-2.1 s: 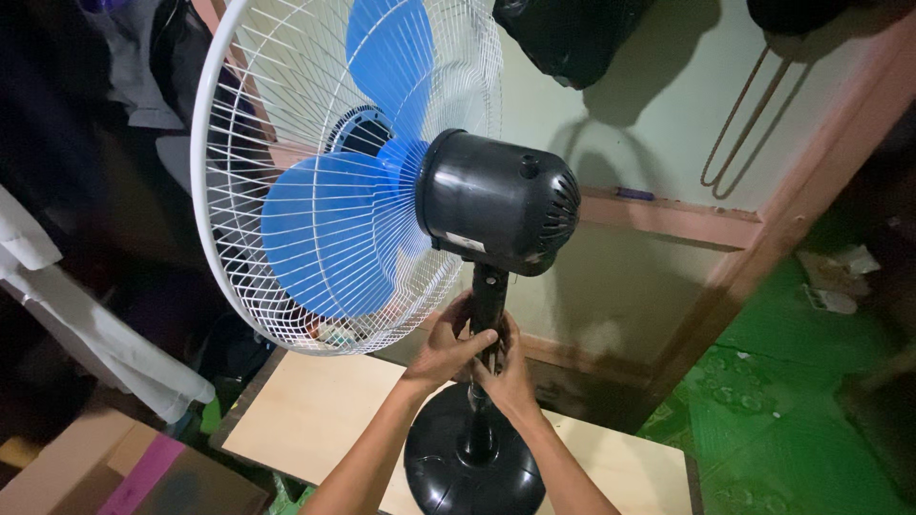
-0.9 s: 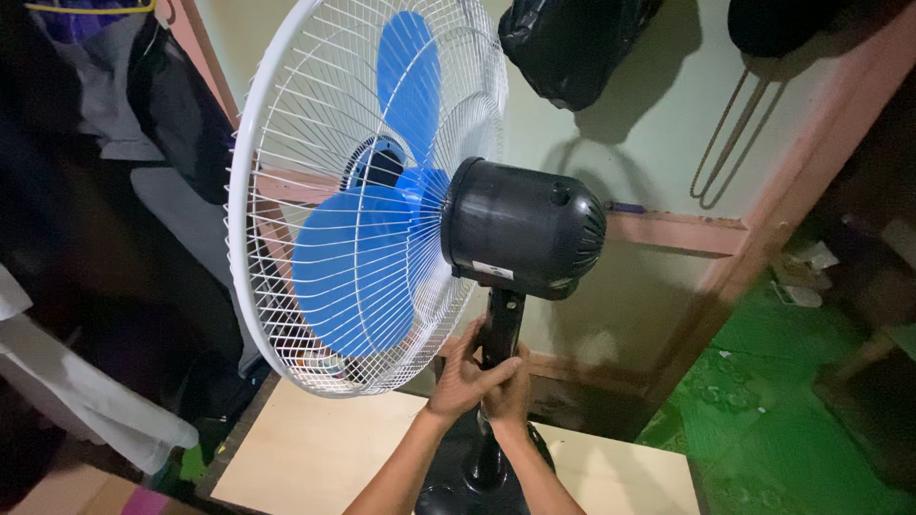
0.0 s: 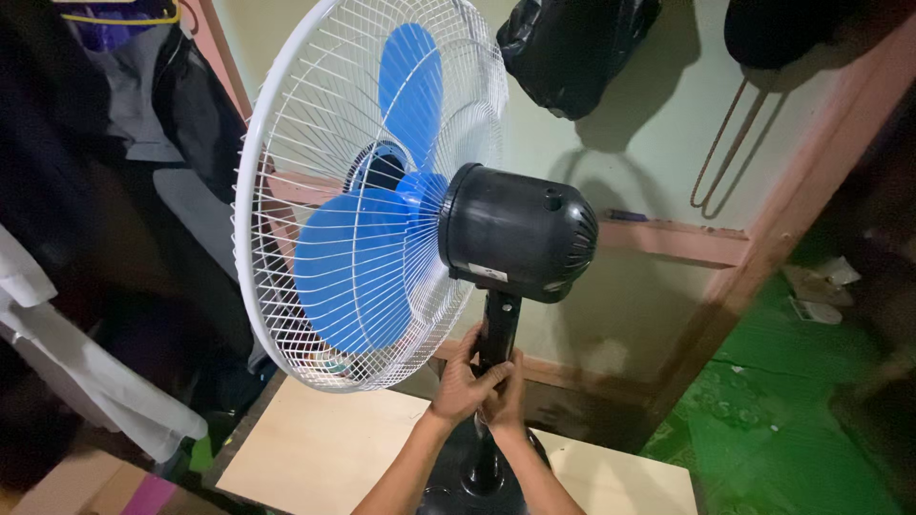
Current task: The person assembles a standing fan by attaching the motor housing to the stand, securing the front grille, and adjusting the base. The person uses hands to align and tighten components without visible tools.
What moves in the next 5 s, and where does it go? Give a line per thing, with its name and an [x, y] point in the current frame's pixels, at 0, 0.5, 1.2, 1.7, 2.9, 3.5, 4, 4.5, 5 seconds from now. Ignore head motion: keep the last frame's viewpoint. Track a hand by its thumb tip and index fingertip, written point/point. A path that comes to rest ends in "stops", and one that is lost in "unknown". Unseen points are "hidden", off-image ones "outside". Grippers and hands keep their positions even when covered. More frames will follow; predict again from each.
standing fan with blue blades: [437, 243] [421, 245] [419, 246] [442, 248] [450, 255] [463, 254] [464, 247] [476, 254] [481, 261]
left hand: [511, 367]/[491, 320] [513, 359]/[494, 320] [505, 347]/[469, 329] [502, 368]/[477, 346] [496, 377]/[482, 352] [507, 372]/[497, 349] [497, 368]/[483, 354] [503, 366]/[481, 355] [465, 365]/[464, 350]
right hand: [477, 372]/[494, 347] [476, 362]/[487, 342] [476, 363]/[482, 336] [499, 340]/[474, 356] [481, 378]/[489, 349] [488, 376]/[489, 353] [508, 365]/[512, 345] [525, 355]/[532, 336] [525, 353]/[534, 334]

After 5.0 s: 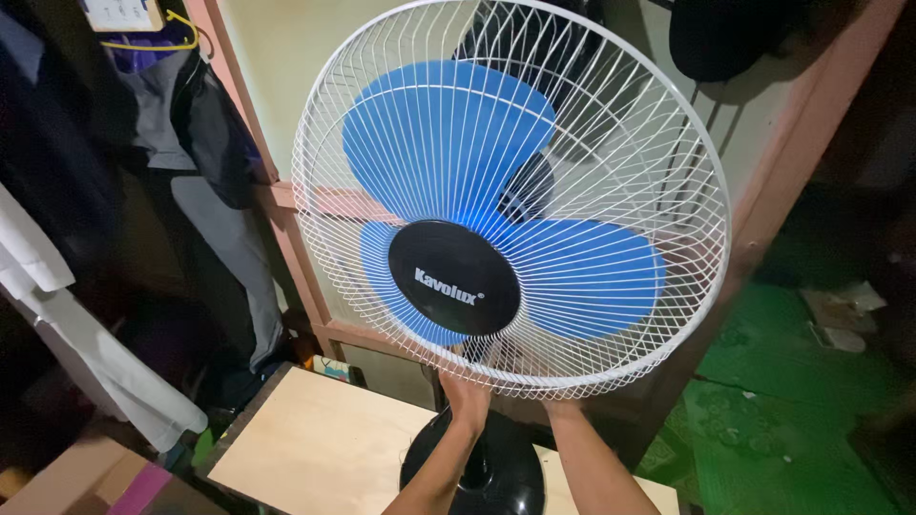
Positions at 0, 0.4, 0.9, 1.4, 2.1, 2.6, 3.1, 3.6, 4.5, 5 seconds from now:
standing fan with blue blades: [484, 257] [481, 257] [493, 261] [498, 264] [503, 269] [510, 269] [476, 262] stops
left hand: [466, 350]/[465, 339] [478, 358]/[463, 348] [485, 358]/[462, 345] [470, 357]/[470, 354] [476, 354]/[463, 345] [470, 373]/[454, 351] [436, 395]/[407, 357] [387, 398]/[348, 349] [395, 311]/[293, 237] [380, 262]/[267, 189]
right hand: [523, 348]/[532, 331] [521, 345]/[529, 329] [518, 346]/[525, 329] [516, 348]/[522, 329] [508, 361]/[511, 338] [547, 369]/[534, 359] [476, 406]/[493, 389] [468, 436]/[481, 407] [479, 346]/[511, 301] [535, 306]/[582, 255]

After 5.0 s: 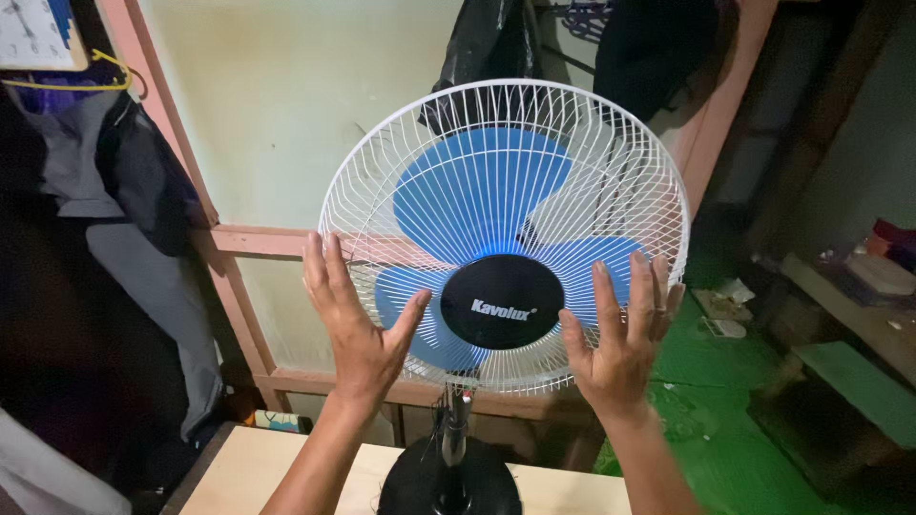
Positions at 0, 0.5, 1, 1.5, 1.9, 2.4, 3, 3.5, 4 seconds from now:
left hand: [430, 292]/[332, 238] [426, 282]/[310, 225] [423, 283]/[312, 231] [415, 291]/[307, 240] [397, 308]/[324, 262] [401, 327]/[353, 289] [401, 321]/[358, 296] [402, 336]/[354, 303] [419, 358]/[387, 329]
right hand: [560, 313]/[596, 268] [584, 290]/[686, 233] [577, 289]/[689, 236] [583, 292]/[693, 239] [581, 308]/[694, 266] [585, 319]/[684, 295] [586, 315]/[684, 294] [581, 333]/[670, 315] [559, 353]/[630, 339]

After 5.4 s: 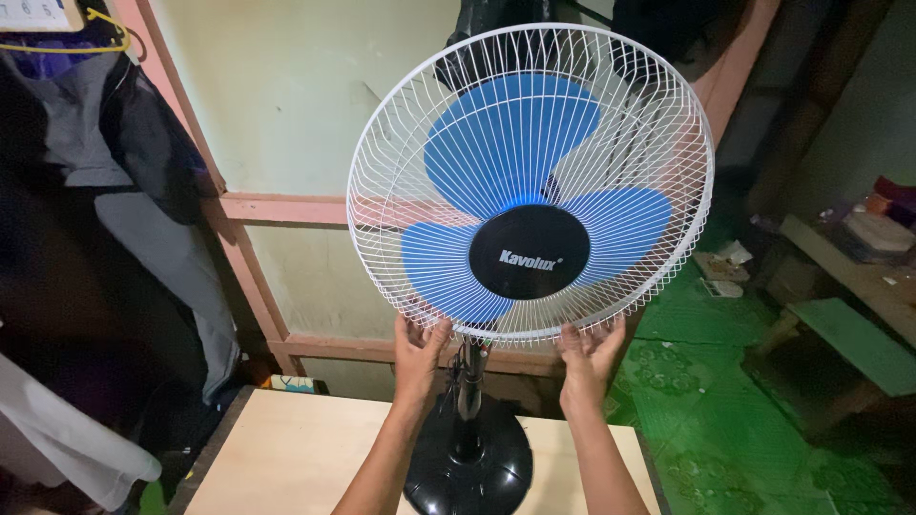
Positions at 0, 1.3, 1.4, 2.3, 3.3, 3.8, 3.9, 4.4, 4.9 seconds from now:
standing fan with blue blades: [525, 243] [523, 247] [522, 244] [511, 253] [504, 259] [535, 263] [542, 265] [574, 276] [579, 280]
left hand: [444, 322]/[418, 297] [457, 329]/[440, 311] [458, 335]/[439, 309] [436, 370]/[427, 356] [454, 362]/[446, 350] [459, 360]/[458, 344] [457, 359]/[458, 344] stops
right hand: [567, 327]/[618, 311] [546, 336]/[581, 315] [547, 338]/[578, 317] [525, 368]/[534, 348] [493, 369]/[499, 351] [470, 368]/[477, 360] [472, 370]/[477, 359] [478, 369]/[482, 363] [480, 363]/[479, 360]

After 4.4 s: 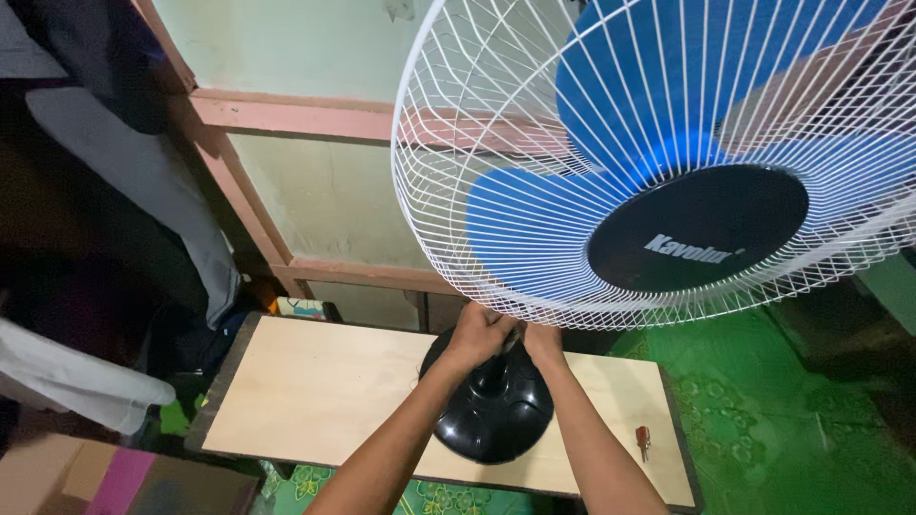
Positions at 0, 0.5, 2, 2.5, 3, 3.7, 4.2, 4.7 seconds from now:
standing fan with blue blades: [666, 217] [680, 225] [683, 227] [657, 233] [640, 225] [577, 285] stops
left hand: [519, 313]/[522, 302] [515, 313]/[520, 300] [516, 318]/[517, 305] [519, 322]/[520, 307] [523, 329]/[526, 317] [496, 360]/[494, 328] [437, 393]/[438, 369] [382, 412]/[384, 387]
right hand: [522, 312]/[525, 305] [527, 308]/[524, 304] [530, 312]/[525, 309] [541, 308]/[532, 312] [538, 307]/[532, 305] [523, 334]/[541, 318] [523, 379]/[527, 370] [473, 403]/[474, 396]

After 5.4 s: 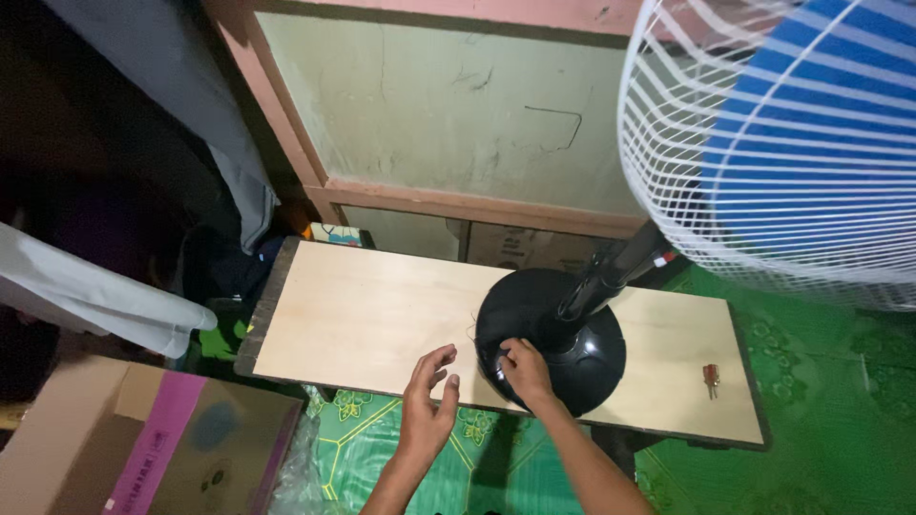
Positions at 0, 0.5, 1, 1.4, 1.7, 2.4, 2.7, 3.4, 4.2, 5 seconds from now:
thin black twist tie: [471, 333] [471, 333] [471, 333] [473, 336] [474, 339] [488, 357] [518, 391] [580, 477] outside outside
left hand: [453, 377]/[453, 348] [461, 386]/[458, 361] [466, 384]/[461, 359] [461, 387]/[458, 364] [461, 388]/[457, 365] [474, 368]/[467, 358] [487, 362]/[499, 361] [502, 387]/[508, 384] [531, 392]/[533, 387] [541, 391]/[539, 386]
right hand: [503, 359]/[503, 347] [472, 356]/[482, 353] [471, 349]/[480, 346] [473, 346]/[479, 348] [473, 346]/[478, 350] [486, 364]/[490, 365] [502, 390]/[508, 386] [521, 416]/[532, 384] [547, 410]/[545, 399] [549, 409]/[549, 409]

